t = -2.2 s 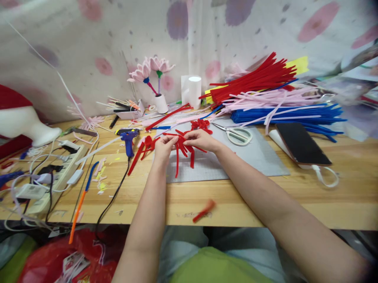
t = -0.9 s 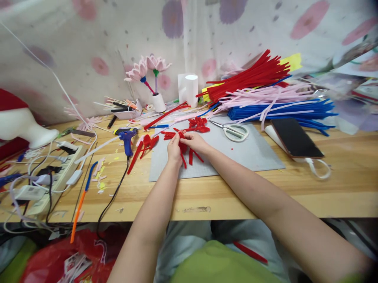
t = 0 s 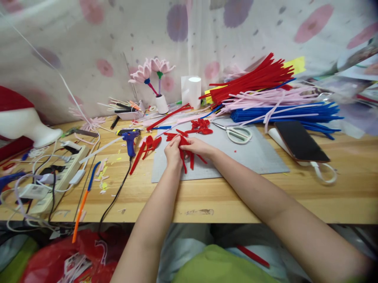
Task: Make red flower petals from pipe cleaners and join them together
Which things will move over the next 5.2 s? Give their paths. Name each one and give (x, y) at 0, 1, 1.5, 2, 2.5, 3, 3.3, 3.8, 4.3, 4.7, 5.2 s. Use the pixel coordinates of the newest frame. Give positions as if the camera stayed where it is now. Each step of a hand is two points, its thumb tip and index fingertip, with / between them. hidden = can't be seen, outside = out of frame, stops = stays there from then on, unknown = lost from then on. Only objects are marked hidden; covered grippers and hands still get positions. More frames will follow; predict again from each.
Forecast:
red pipe cleaner petal: (182, 145) (176, 141) (181, 144) (181, 140) (179, 138) (189, 142) (189, 141) (190, 139) (190, 140) (190, 139) (191, 141)
left hand: (180, 136)/(179, 134) (173, 135)/(172, 139) (175, 133)/(179, 138) (174, 131)/(182, 140) (179, 133)/(182, 136) (191, 140)/(193, 140) (193, 141)/(196, 143) (190, 140)/(194, 144) (191, 141)/(195, 145) (191, 140)/(196, 144) (194, 140)/(197, 145)
right hand: (178, 148)/(179, 148) (176, 145)/(180, 151) (177, 146)/(179, 151) (177, 142)/(180, 147) (185, 134)/(187, 139) (186, 131)/(191, 134) (187, 130)/(186, 132) (193, 129)/(189, 129) (192, 130)/(191, 130) (192, 127)/(190, 129) (189, 132)/(192, 133)

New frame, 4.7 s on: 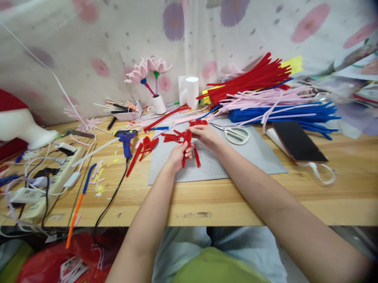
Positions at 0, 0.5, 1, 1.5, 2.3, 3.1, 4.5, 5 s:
right hand: (189, 128)/(188, 130) (186, 133)/(190, 134) (187, 133)/(189, 134) (187, 141)/(187, 135) (186, 139)/(186, 136) (181, 140)/(183, 141) (183, 138)/(188, 140) (186, 133)/(191, 139)

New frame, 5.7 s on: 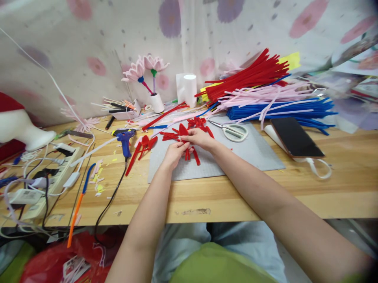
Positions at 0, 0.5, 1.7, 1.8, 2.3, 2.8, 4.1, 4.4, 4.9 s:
left hand: (191, 143)/(190, 146) (195, 143)/(194, 146) (190, 142)/(191, 144) (190, 142)/(191, 144) (195, 148)/(193, 143) (191, 145)/(192, 146) (184, 136)/(187, 139) stops
right hand: (179, 139)/(183, 141) (186, 125)/(188, 130) (182, 139)/(189, 140) (182, 140)/(188, 141) (183, 139)/(189, 140) (184, 139)/(189, 141) (180, 133)/(185, 136) (182, 129)/(181, 141) (185, 136)/(183, 138)

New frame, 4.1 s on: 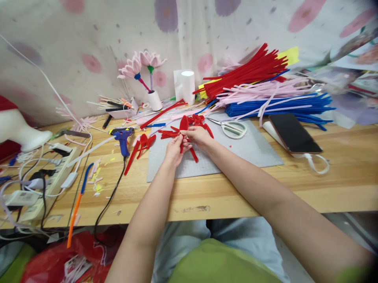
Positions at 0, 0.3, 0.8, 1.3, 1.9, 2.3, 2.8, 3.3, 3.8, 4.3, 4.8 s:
right hand: (178, 131)/(184, 134) (180, 126)/(179, 139) (184, 133)/(181, 136) (181, 139)/(183, 142) (180, 132)/(189, 135) (180, 133)/(188, 136) (183, 130)/(184, 133) (181, 129)/(185, 131) (180, 131)/(183, 135) (180, 133)/(185, 132) (179, 139)/(184, 143)

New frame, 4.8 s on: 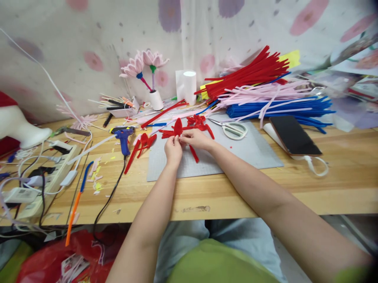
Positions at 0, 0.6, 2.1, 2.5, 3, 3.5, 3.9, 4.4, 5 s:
red pipe cleaner petal: (178, 130) (177, 131) (180, 129) (185, 136) (201, 138) (179, 129) (185, 130) stops
left hand: (177, 136)/(180, 139) (175, 137)/(178, 142) (178, 138)/(182, 140) (184, 140)/(184, 142) (191, 145)/(196, 145) (175, 139)/(179, 138) (183, 138)/(186, 138) (185, 138)/(187, 140) (183, 135)/(185, 138)
right hand: (180, 139)/(185, 143) (180, 135)/(184, 140) (183, 139)/(186, 141) (184, 134)/(185, 137) (195, 138)/(194, 140) (179, 140)/(181, 142) (181, 135)/(182, 134) (183, 138)/(183, 137) (181, 135)/(184, 136)

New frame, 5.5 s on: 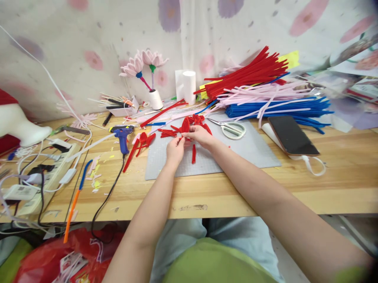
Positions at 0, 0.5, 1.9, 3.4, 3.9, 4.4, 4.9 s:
red pipe cleaner petal: (185, 129) (185, 129) (184, 132) (187, 137) (183, 138) (185, 138) (181, 138)
right hand: (180, 135)/(184, 135) (183, 133)/(186, 134) (182, 139)/(184, 138) (184, 128)/(186, 133) (184, 129)/(182, 132) (182, 127)/(183, 130) (180, 128)/(180, 132)

